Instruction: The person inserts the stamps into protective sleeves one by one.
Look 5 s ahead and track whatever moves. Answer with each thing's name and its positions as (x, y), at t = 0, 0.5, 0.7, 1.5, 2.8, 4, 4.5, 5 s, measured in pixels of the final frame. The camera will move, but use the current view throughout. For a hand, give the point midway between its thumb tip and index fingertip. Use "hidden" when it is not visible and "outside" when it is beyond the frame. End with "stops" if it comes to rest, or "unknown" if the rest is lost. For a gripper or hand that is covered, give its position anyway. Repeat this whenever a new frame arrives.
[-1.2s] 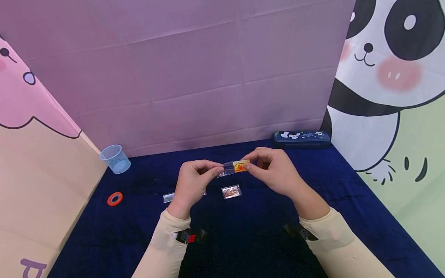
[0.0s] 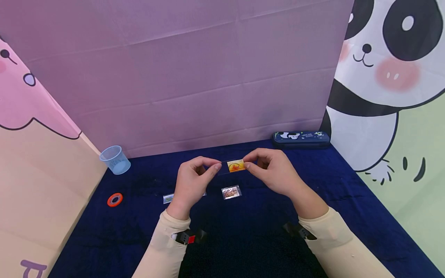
yellow and red stamp: (236, 166) (234, 168) (233, 168) (235, 167) (234, 168) (244, 171) (248, 173) (255, 177)
clear plastic stamp sleeve: (231, 167) (233, 168) (233, 168) (235, 167) (234, 168) (244, 171) (249, 173) (256, 177)
left hand: (229, 164) (230, 163) (231, 163) (233, 166) (235, 167) (246, 168) (250, 170) (256, 174)
right hand: (251, 162) (250, 165) (249, 166) (251, 165) (252, 165) (265, 154) (272, 152) (279, 152)

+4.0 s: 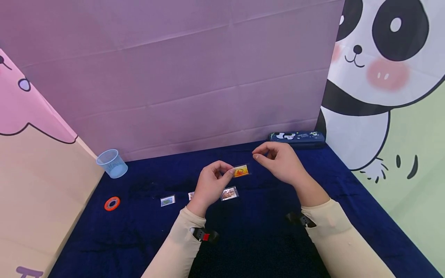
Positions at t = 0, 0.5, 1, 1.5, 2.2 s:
yellow and red stamp: (240, 171) (245, 174) (251, 178) (258, 184) (260, 190)
clear plastic stamp sleeve: (241, 171) (245, 174) (252, 178) (258, 184) (261, 190)
left hand: (242, 169) (246, 171) (253, 175) (260, 180) (262, 184)
right hand: (261, 155) (268, 152) (275, 152) (278, 154) (277, 155)

